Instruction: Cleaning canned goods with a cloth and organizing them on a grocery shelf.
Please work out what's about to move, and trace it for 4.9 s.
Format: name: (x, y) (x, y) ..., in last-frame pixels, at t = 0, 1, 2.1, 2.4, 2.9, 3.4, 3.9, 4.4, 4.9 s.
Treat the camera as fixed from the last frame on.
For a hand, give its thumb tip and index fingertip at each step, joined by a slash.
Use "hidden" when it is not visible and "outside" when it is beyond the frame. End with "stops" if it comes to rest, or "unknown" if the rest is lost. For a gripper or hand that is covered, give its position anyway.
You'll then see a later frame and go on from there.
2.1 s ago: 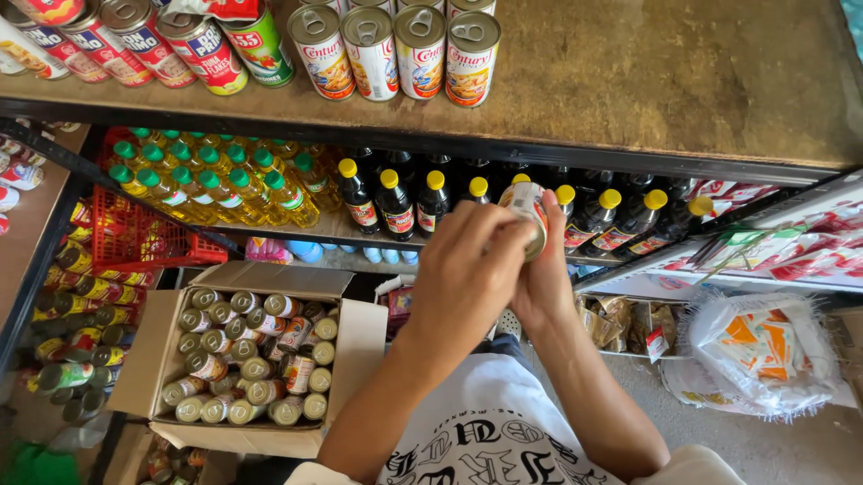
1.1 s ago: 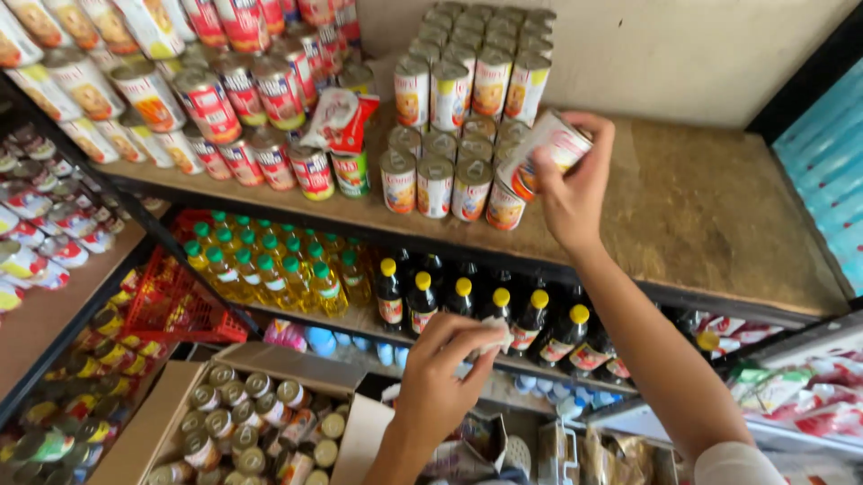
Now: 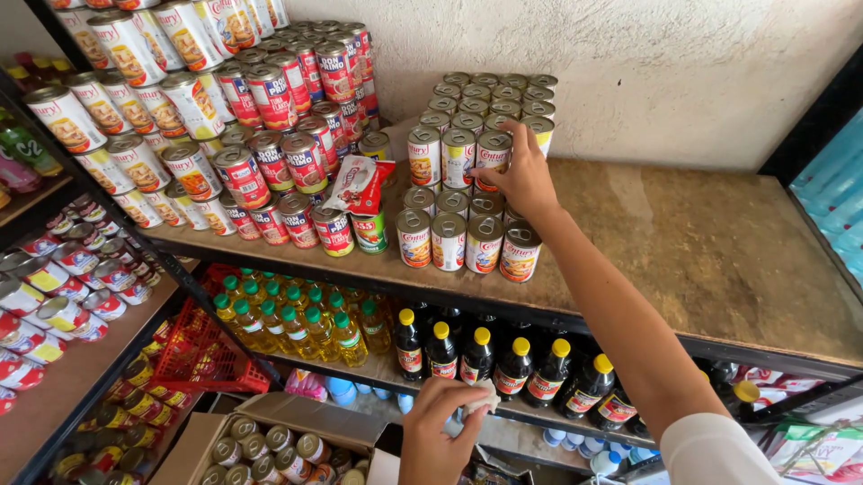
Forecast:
small white cloth: (483, 397) (517, 397) outside outside (248, 480) (321, 409) (481, 381) (607, 388) (637, 381)
white Century tuna can: (492, 162) (522, 174) hidden hidden hidden hidden hidden hidden hidden
white Century tuna can: hidden hidden hidden (318, 444) (322, 419) (382, 338) (498, 391) (598, 416) (603, 424)
left hand: (482, 403)/(487, 393) (519, 405)/(520, 390) outside outside (249, 483)/(244, 479) (321, 413)/(314, 405) (483, 386)/(487, 371) (604, 400)/(619, 401) (628, 384)/(651, 386)
right hand: (472, 172)/(502, 131) (533, 278)/(533, 261) (329, 435)/(315, 418) (334, 452)/(312, 429) (330, 431)/(318, 405) (387, 340)/(363, 328) (525, 369)/(476, 363) (628, 403)/(582, 367) (625, 409)/(576, 379)

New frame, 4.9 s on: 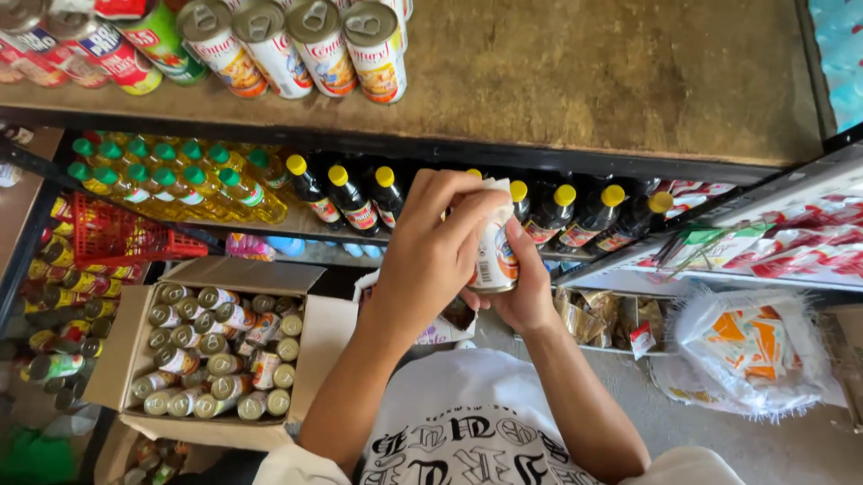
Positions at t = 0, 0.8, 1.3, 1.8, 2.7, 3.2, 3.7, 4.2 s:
small white cloth: (495, 197) (495, 208) (496, 215) (515, 257) (543, 269) (555, 282) (553, 252) (528, 218)
white Century tuna can: (494, 245) (492, 242) (491, 256) (509, 241) (520, 225) (528, 222) (520, 226) (519, 250)
left hand: (484, 203)/(511, 200) (483, 225)/(504, 224) (482, 225)/(505, 227) (506, 247)/(524, 253) (527, 254)/(543, 263) (542, 269)/(559, 279) (538, 249)/(563, 257) (516, 237)/(537, 237)
right hand: (516, 226)/(469, 201) (523, 220)/(502, 184) (522, 232)/(479, 214) (543, 221)/(510, 181) (554, 220)/(520, 175) (563, 207)/(523, 160) (554, 218)/(537, 162) (556, 226)/(507, 180)

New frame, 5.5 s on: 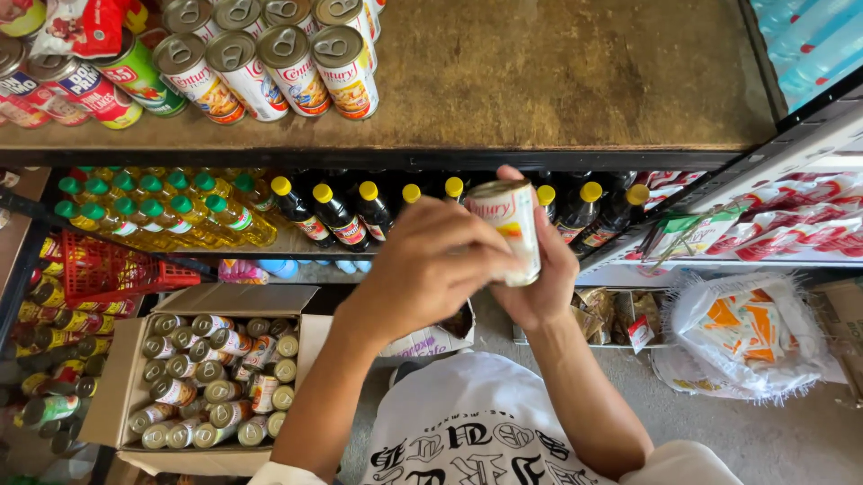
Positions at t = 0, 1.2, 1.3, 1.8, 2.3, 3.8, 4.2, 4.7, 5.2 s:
small white cloth: (515, 271) (510, 244) (526, 277) (519, 262) (500, 201) (509, 275) (510, 277) stops
white Century tuna can: (506, 232) (507, 238) (509, 226) (509, 222) (498, 241) (517, 246) (518, 257) stops
left hand: (506, 258)/(514, 266) (494, 242)/(512, 251) (514, 267)/(523, 278) (509, 249)/(521, 260) (496, 223)/(516, 223) (493, 262)/(504, 275) (494, 236)/(518, 240) (509, 258)/(524, 282) (480, 261)/(501, 287)
right hand: (538, 220)/(504, 178) (539, 226)/(508, 178) (545, 210)/(519, 162) (545, 211)/(510, 163) (529, 222)/(492, 178) (489, 258)/(508, 207) (479, 259)/(507, 220) (482, 258)/(500, 226) (483, 257)/(512, 218)

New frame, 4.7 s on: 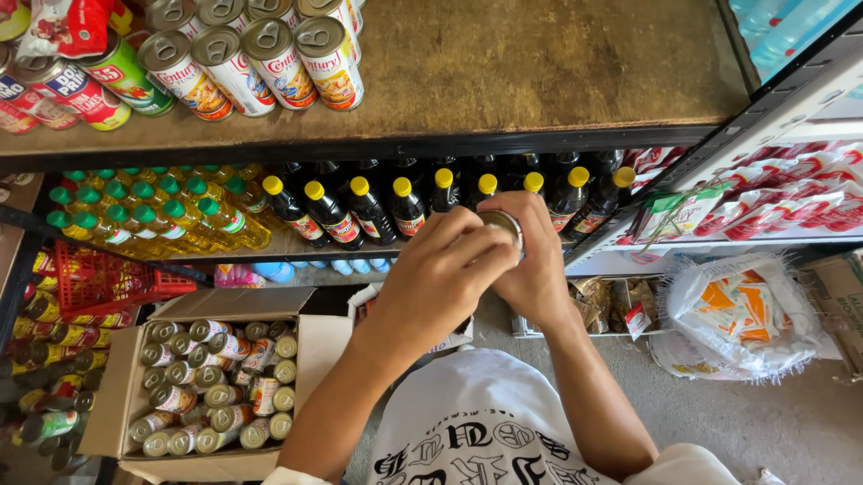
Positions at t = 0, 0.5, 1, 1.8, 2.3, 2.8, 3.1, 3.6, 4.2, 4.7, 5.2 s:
small white cloth: (495, 257) (496, 261) hidden hidden (493, 240) (472, 233) (494, 243) (504, 207) (499, 216) (495, 213) (502, 208)
white Century tuna can: (500, 234) (506, 232) (496, 237) (497, 231) (494, 233) (503, 214) (521, 201) (504, 209) (515, 207) (517, 208) (514, 214)
left hand: (492, 235)/(509, 258) (465, 240)/(486, 264) (477, 220)/(501, 235) (461, 230)/(478, 250) (455, 227)/(486, 244) (455, 225)/(472, 240) (479, 238)/(498, 240) (496, 211)/(508, 217) (493, 222)/(502, 216) (490, 222)/(498, 225) (493, 220)/(500, 224)
right hand: (468, 240)/(484, 207) (469, 238)/(496, 198) (460, 245)/(482, 203) (466, 249)/(480, 205) (463, 248)/(480, 201) (480, 239)/(501, 175) (555, 169)/(495, 177) (535, 183)/(483, 191) (544, 180)/(494, 190) (546, 179)/(502, 191) (537, 187)/(496, 200)

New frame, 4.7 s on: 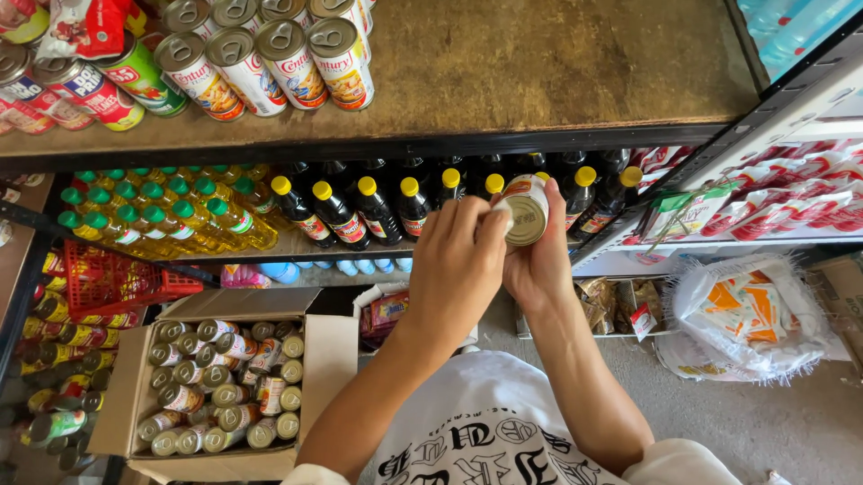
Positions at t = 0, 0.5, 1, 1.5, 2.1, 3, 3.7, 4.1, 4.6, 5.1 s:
small white cloth: (502, 213) (508, 208) (508, 210) (523, 227) (527, 230) (526, 227) (426, 220) (327, 229) (279, 239) (209, 266)
white Century tuna can: (522, 210) (519, 216) (517, 216) (513, 210) (524, 209) (510, 208) (470, 144) outside outside outside
left hand: (497, 222)/(504, 224) (499, 220)/(507, 223) (500, 218)/(507, 219) (506, 233)/(514, 226) (512, 232)/(519, 233) (519, 225)/(517, 231) (433, 223)/(441, 210) (337, 229)/(339, 222) (284, 239)/(288, 230) (216, 267)/(214, 256)
right hand: (551, 181)/(507, 193) (542, 189)/(502, 202) (541, 189)/(501, 199) (538, 187)/(498, 199) (548, 187)/(504, 196) (527, 188)/(495, 198) (495, 114)/(470, 119) outside outside (199, 114)/(216, 94)

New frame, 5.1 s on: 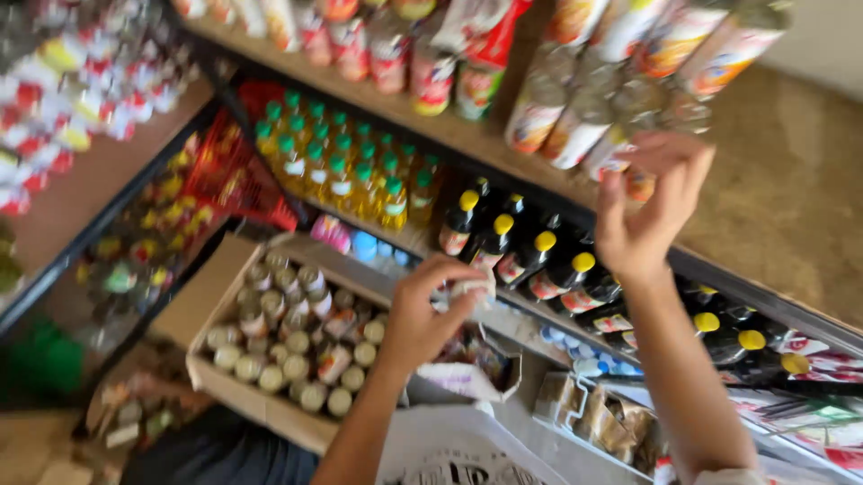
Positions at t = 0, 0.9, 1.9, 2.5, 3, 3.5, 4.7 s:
small white cloth: (473, 287) (287, 343) (457, 307) (602, 358) (684, 398) (709, 382) (733, 375)
white Century tuna can: hidden (379, 316) (492, 293) (581, 324) (654, 348) (670, 357) (691, 373)
left hand: (479, 291)/(484, 281) (295, 342)/(291, 331) (466, 304)/(470, 293) (591, 353)/(611, 354) (664, 394)/(691, 398) (693, 385)/(720, 389) (709, 375)/(740, 382)
right hand: (607, 179)/(614, 162) (383, 339)/(368, 318) (514, 277)/(487, 249) (616, 317)/(583, 277) (691, 354)/(663, 304) (709, 360)/(694, 316) (732, 375)/(718, 319)

